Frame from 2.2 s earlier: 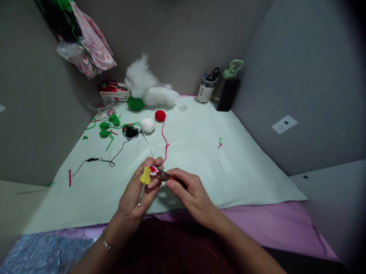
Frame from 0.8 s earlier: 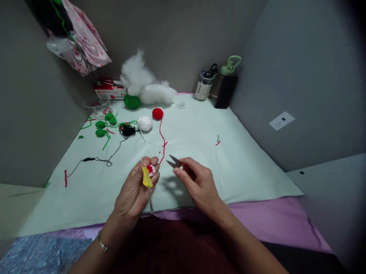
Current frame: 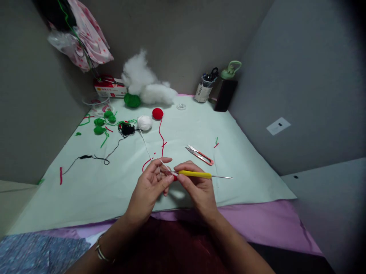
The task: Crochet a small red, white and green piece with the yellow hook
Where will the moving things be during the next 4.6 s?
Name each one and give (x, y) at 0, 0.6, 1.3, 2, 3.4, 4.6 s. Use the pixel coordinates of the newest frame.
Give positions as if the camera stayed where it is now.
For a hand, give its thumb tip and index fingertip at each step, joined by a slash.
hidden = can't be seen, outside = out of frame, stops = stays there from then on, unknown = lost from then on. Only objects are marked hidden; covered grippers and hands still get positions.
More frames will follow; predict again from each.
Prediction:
yellow crochet hook: (195, 174) (204, 171) (200, 206) (189, 205) (209, 174) (213, 183)
red and white crochet piece: (174, 176) (177, 175) (175, 177) hidden (179, 181) (172, 175)
left hand: (175, 173)/(172, 160) (177, 174)/(174, 162) (179, 178)/(175, 161) (178, 173)/(178, 162) (182, 178)/(182, 167) (176, 172)/(178, 165)
right hand: (177, 173)/(174, 170) (186, 169)/(181, 167) (182, 186)/(171, 180) (180, 184)/(169, 178) (191, 172)/(184, 174) (192, 175)/(183, 171)

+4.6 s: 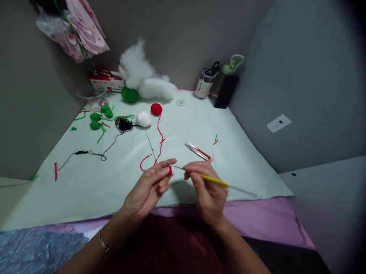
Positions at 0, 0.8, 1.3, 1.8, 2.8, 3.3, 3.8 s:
yellow crochet hook: (212, 180) (209, 174) (218, 171) (216, 170) (202, 201) (210, 172) (216, 172)
red and white crochet piece: (170, 171) (179, 178) (174, 176) (174, 177) (175, 179) (177, 175) (176, 176)
left hand: (175, 169)/(176, 161) (182, 175)/(181, 164) (178, 171)/(177, 162) stops
right hand: (190, 171)/(182, 168) (188, 171)/(181, 171) (199, 168)/(191, 171) (197, 169)/(190, 170) (185, 183)/(176, 176) (191, 169)/(184, 170) (196, 171)/(188, 173)

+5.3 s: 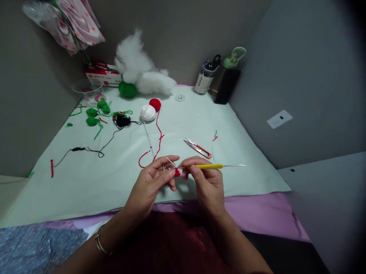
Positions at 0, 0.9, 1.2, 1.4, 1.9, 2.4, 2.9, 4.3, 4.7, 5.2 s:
yellow crochet hook: (209, 166) (213, 169) (191, 194) (214, 173) (208, 163) (215, 170) (206, 194) (207, 162) (202, 175) (206, 168)
red and white crochet piece: (178, 172) (173, 171) (171, 169) (169, 168) (175, 171) (173, 171) (171, 170) (176, 177) (173, 171) (175, 172)
left hand: (178, 169)/(179, 159) (175, 168)/(176, 157) (177, 169)/(175, 155) (173, 166)/(177, 156) (178, 168)/(178, 160) (175, 169)/(176, 161) (175, 168)/(169, 151) (181, 175)/(180, 156) (176, 167)/(170, 150) (178, 170)/(167, 147)
right hand: (191, 165)/(184, 166) (193, 167)/(184, 168) (176, 177)/(168, 169) (191, 167)/(183, 165) (195, 161)/(185, 164) (194, 167)/(185, 168) (184, 181)/(173, 178) (196, 161)/(189, 165) (183, 170)/(175, 170) (188, 165)/(180, 165)

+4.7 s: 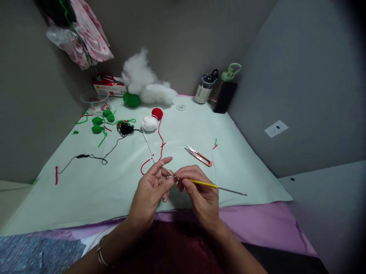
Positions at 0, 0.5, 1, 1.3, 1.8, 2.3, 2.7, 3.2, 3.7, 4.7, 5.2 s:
yellow crochet hook: (203, 183) (207, 177) (212, 171) (213, 167) (208, 195) (196, 211) (209, 179) (210, 171) (208, 176) (198, 171) (187, 176)
red and white crochet piece: (175, 180) (177, 180) (179, 179) (177, 176) (174, 171) (177, 177) (180, 183) (178, 187) (179, 181) (171, 180) (164, 185)
left hand: (178, 175)/(172, 158) (180, 178)/(169, 155) (179, 174)/(178, 162) (177, 171)/(174, 159) (173, 169)/(171, 164) (186, 176)/(183, 161) (182, 178)/(180, 165) (182, 183)/(185, 164) (183, 178)/(180, 162) (171, 173)/(168, 158) (166, 173)/(162, 158)
right hand: (185, 179)/(177, 178) (189, 174)/(182, 173) (197, 169)/(190, 172) (199, 166)/(191, 170) (185, 181)/(175, 178) (180, 190)/(176, 182) (192, 175)/(184, 177) (200, 170)/(192, 174) (191, 174)/(185, 175) (180, 170)/(174, 172) (170, 175)/(164, 177)

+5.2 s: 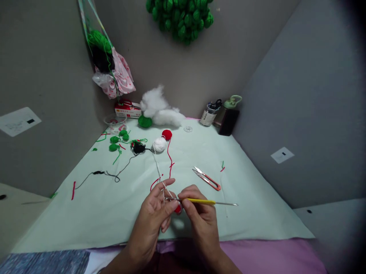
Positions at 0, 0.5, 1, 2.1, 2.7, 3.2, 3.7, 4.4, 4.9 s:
yellow crochet hook: (201, 201) (180, 186) (185, 193) (205, 200) (228, 200) (219, 199) (213, 192) (225, 193) (212, 160)
red and white crochet piece: (178, 208) (163, 196) (167, 202) (183, 202) (229, 224) (217, 221) (209, 211) (220, 211) (207, 172)
large green yarn ball: (145, 121) (145, 121) (145, 121) (145, 121) (145, 121) (145, 121) (155, 126) (175, 137) (186, 150)
left hand: (180, 196)/(175, 180) (165, 189)/(159, 190) (169, 194)/(163, 194) (188, 200)/(179, 193) (152, 154)/(153, 153) (154, 137)/(153, 131) unknown
right hand: (184, 199)/(178, 200) (190, 245)/(184, 259) (200, 256)/(191, 246) (187, 196)/(183, 196) (227, 208)/(227, 213) (217, 207)/(213, 211) (209, 199)/(203, 204) (218, 194)/(212, 198) (200, 160)/(196, 159)

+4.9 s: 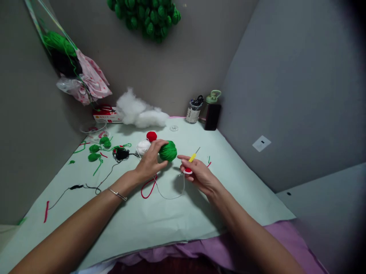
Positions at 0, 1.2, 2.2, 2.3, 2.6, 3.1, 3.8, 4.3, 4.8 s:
yellow crochet hook: (192, 158) (175, 154) (184, 193) (186, 193) (191, 197) (198, 203) (203, 217) (203, 213) (195, 227)
red and white crochet piece: (188, 170) (170, 166) (179, 218) (180, 217) (186, 227) (189, 234) (184, 217) (181, 207) (174, 208)
left hand: (166, 162)/(170, 145) (170, 141)/(168, 144) (168, 207)/(171, 211) (169, 210)/(171, 212) (166, 204)/(178, 188) (172, 201)/(184, 200) (179, 200)/(177, 181) (176, 199)/(175, 182) (176, 202)/(174, 183)
right hand: (179, 160)/(178, 158) (163, 159)/(163, 150) (165, 199)/(167, 200) (166, 198)/(169, 200) (171, 205)/(172, 210) (173, 210)/(174, 214) (178, 205)/(173, 204) (183, 203)/(175, 199) (182, 206)/(173, 197)

